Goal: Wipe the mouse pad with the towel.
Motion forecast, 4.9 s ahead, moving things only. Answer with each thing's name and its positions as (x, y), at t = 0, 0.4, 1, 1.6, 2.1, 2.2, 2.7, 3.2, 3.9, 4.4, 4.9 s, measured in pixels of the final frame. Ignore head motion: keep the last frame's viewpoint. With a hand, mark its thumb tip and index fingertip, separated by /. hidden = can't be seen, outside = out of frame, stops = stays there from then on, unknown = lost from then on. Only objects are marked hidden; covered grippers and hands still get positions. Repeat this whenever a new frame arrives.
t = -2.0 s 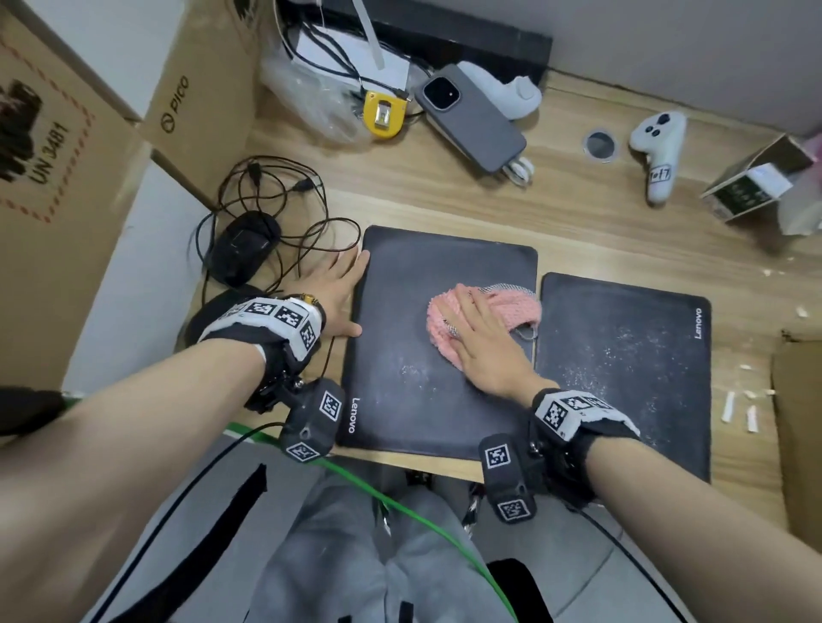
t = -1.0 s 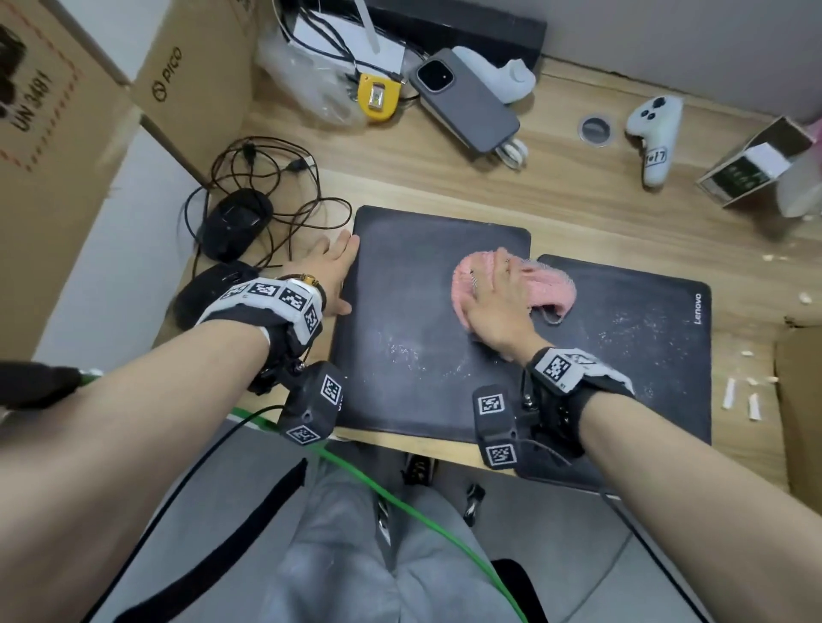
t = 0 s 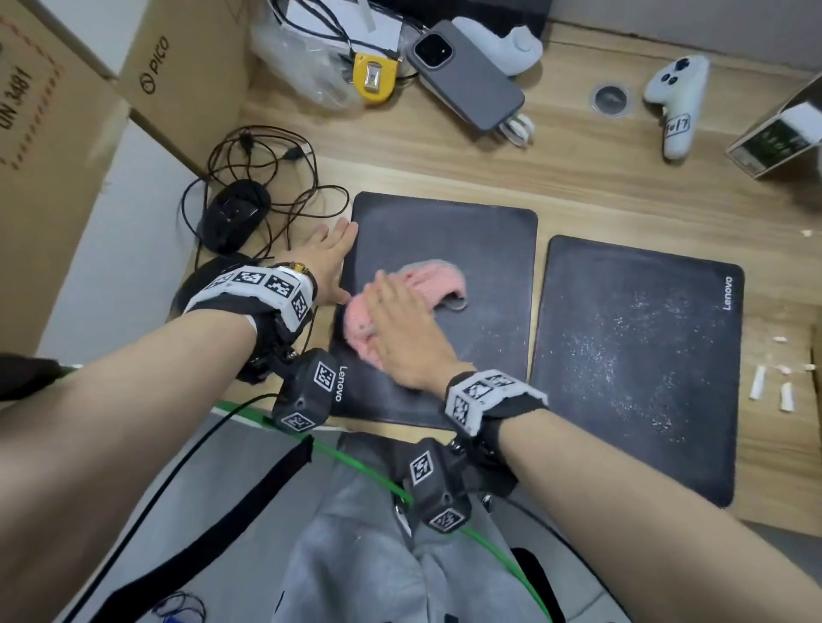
pink towel: (401, 306) (484, 300) (390, 310) (473, 352) (385, 370) (430, 374) (507, 313) (511, 234) (487, 392) (516, 266) (482, 248)
left hand: (346, 299)/(350, 225) (346, 305)/(354, 237) (334, 297)/(337, 239) (350, 306)/(343, 246) (349, 306)/(350, 234) (349, 305)/(357, 234) (347, 308)/(371, 231) (348, 306)/(370, 231) (350, 305)/(359, 239) (352, 309)/(362, 240) (351, 307)/(350, 226)
right hand: (368, 341)/(372, 285) (454, 319)/(460, 269) (353, 331)/(366, 282) (437, 361)/(453, 313) (356, 390)/(366, 338) (397, 386)/(411, 337) (467, 310)/(499, 273) (471, 231)/(502, 195) (448, 384)/(494, 352) (478, 262)/(518, 231) (447, 252)/(473, 209)

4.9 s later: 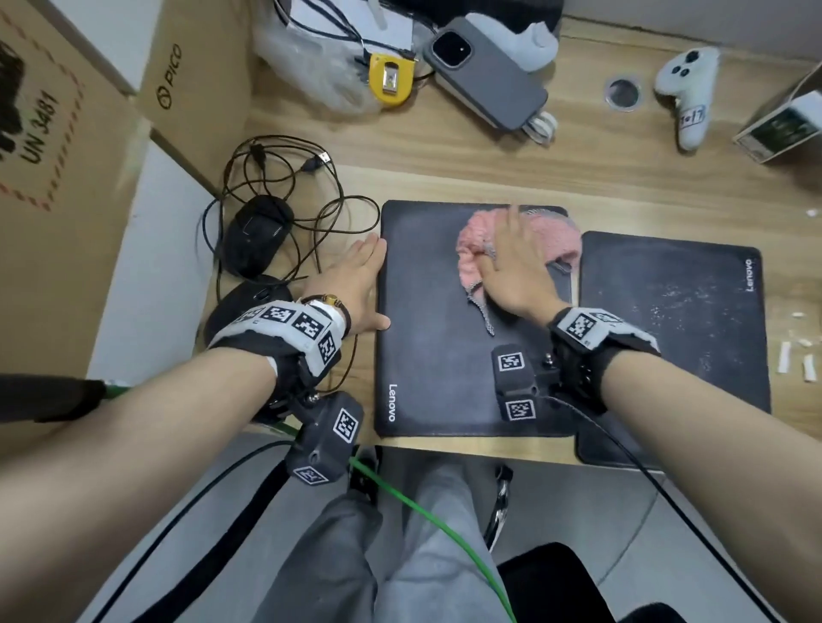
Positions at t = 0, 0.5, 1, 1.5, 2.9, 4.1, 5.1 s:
pink towel: (516, 249) (424, 231) (419, 267) (511, 232) (547, 294) (436, 271) (553, 397)
left hand: (387, 320)/(378, 237) (392, 323)/(366, 232) (390, 326)/(351, 232) (388, 323)/(352, 229) (387, 319)/(359, 235) (363, 286)/(394, 249) (396, 305)/(383, 241)
right hand: (481, 256)/(503, 210) (395, 255)/(399, 204) (405, 297)/(388, 245) (482, 246)/(492, 194) (494, 313)/(530, 269) (403, 294)/(414, 244) (514, 409)/(536, 362)

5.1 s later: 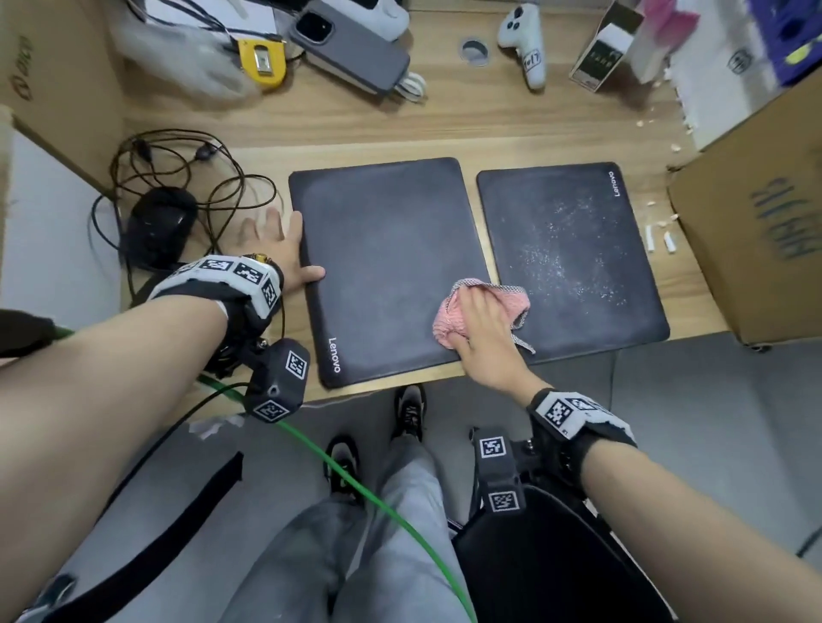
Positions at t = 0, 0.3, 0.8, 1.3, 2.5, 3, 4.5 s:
pink towel: (480, 313) (479, 306) (454, 194) (360, 269) (435, 280) (322, 206) (371, 322)
left hand: (322, 270)/(294, 213) (323, 271)/(294, 210) (324, 273)/(294, 194) (325, 269)/(294, 188) (324, 270)/(286, 206) (325, 274)/(277, 196) (315, 298)/(307, 244)
right hand: (450, 333)/(460, 290) (449, 326)/(462, 281) (422, 213)/(437, 175) (346, 313)/(335, 264) (422, 315)/(403, 267) (331, 243)/(292, 203) (366, 369)/(347, 309)

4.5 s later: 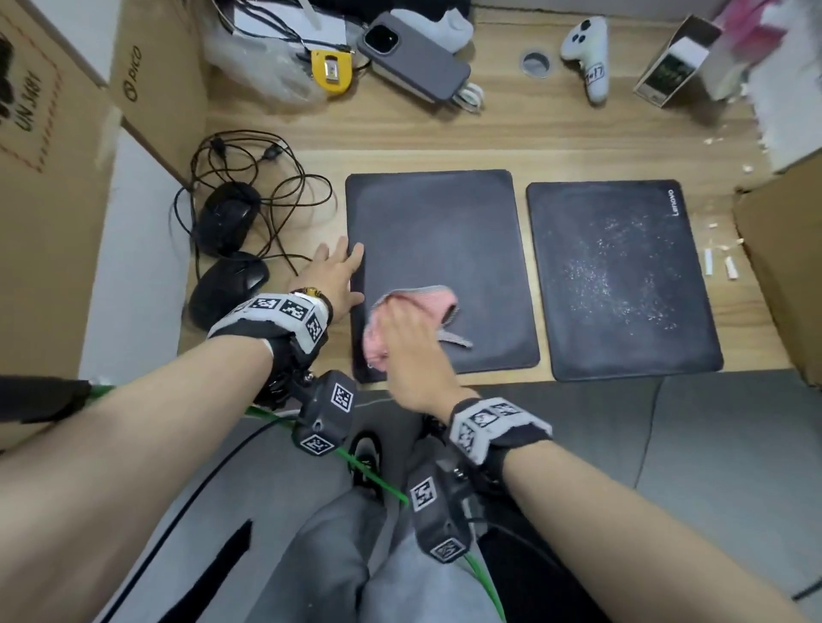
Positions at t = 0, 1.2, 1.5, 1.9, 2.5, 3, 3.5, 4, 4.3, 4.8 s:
pink towel: (408, 322) (502, 263) (451, 325) (503, 334) (494, 319) (490, 200) (545, 274) (601, 342) (597, 338) (578, 252)
left hand: (357, 295)/(355, 243) (360, 298)/(352, 225) (359, 299)/(353, 243) (359, 299)/(353, 246) (360, 302)/(359, 220) (362, 307)/(358, 216) (389, 273)/(392, 216) (512, 257)/(533, 214) (517, 250)/(536, 220) (522, 265)/(535, 197)
right hand: (399, 367)/(387, 308) (478, 291)/(490, 242) (424, 357)/(432, 301) (484, 365)/(488, 308) (472, 346)/(484, 292) (458, 220)/(480, 176) (547, 296)/(530, 257) (590, 367)/(576, 321) (584, 363)/(572, 315) (555, 277)/(557, 233)

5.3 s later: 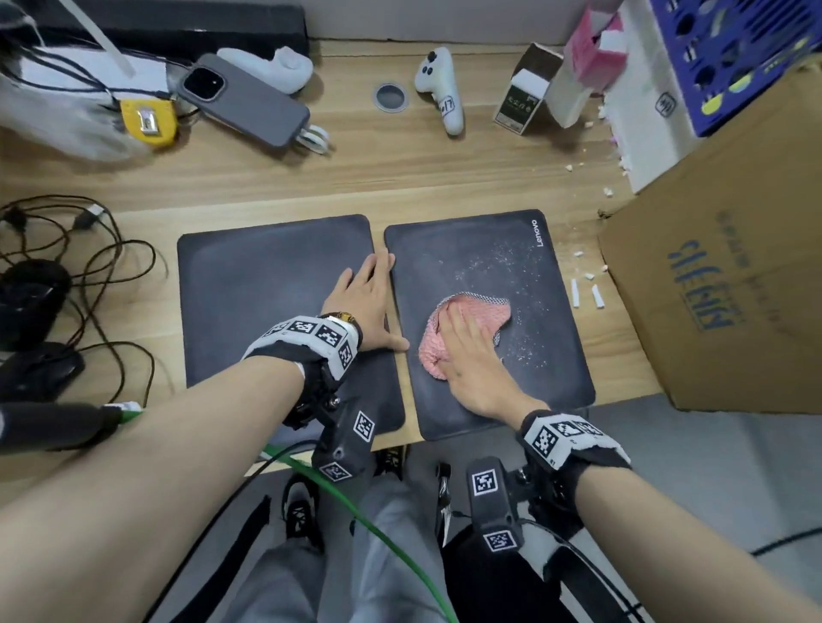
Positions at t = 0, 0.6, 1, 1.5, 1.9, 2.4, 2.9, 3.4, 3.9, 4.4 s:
pink towel: (462, 330) (456, 292) (440, 235) (466, 326) (455, 293) (446, 231) (442, 236) (513, 172) (511, 244) (520, 378)
left hand: (412, 347)/(386, 249) (412, 346)/(389, 235) (418, 334)/(384, 230) (418, 329)/(383, 224) (413, 319)/(383, 226) (412, 318)/(383, 217) (402, 320)/(373, 219) (404, 322)/(374, 218) (404, 322)/(377, 219) (402, 320)/(389, 230)
right hand: (444, 361)/(443, 311) (432, 321)/(437, 273) (416, 262)/(425, 218) (446, 355)/(448, 308) (435, 318)/(434, 271) (433, 259)/(429, 215) (425, 264)/(425, 215) (506, 190)/(523, 174) (484, 266)/(486, 247) (487, 405)/(493, 374)

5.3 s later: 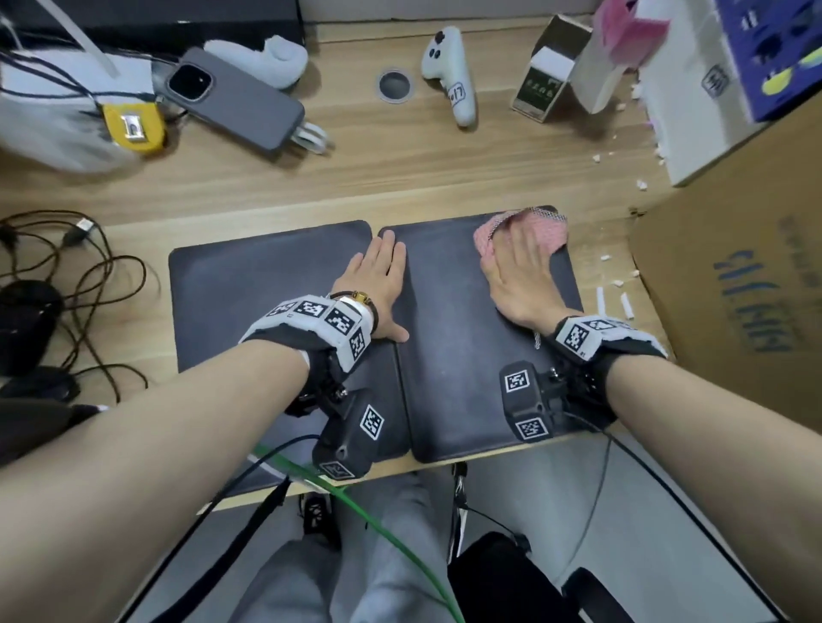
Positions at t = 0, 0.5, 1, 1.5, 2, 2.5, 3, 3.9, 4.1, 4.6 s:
pink towel: (520, 234) (501, 372) (555, 378) (565, 351) (552, 383) (480, 340) (516, 368) (443, 376) (424, 313) (387, 244)
left hand: (406, 334)/(396, 240) (406, 335)/(397, 248) (405, 337)/(398, 248) (406, 335)/(398, 248) (407, 335)/(397, 250) (405, 333)/(393, 261) (404, 335)/(379, 256) (405, 342)/(344, 235) (407, 343)/(347, 236) (403, 335)/(345, 229)
right hand: (490, 257)/(498, 231) (461, 396)/(472, 361) (537, 406)/(523, 366) (571, 332)/(576, 319) (545, 386)/(537, 365) (508, 339)/(505, 319) (521, 398)/(510, 399) (444, 388)/(448, 371) (428, 326)/(432, 310) (394, 255)/(396, 241)

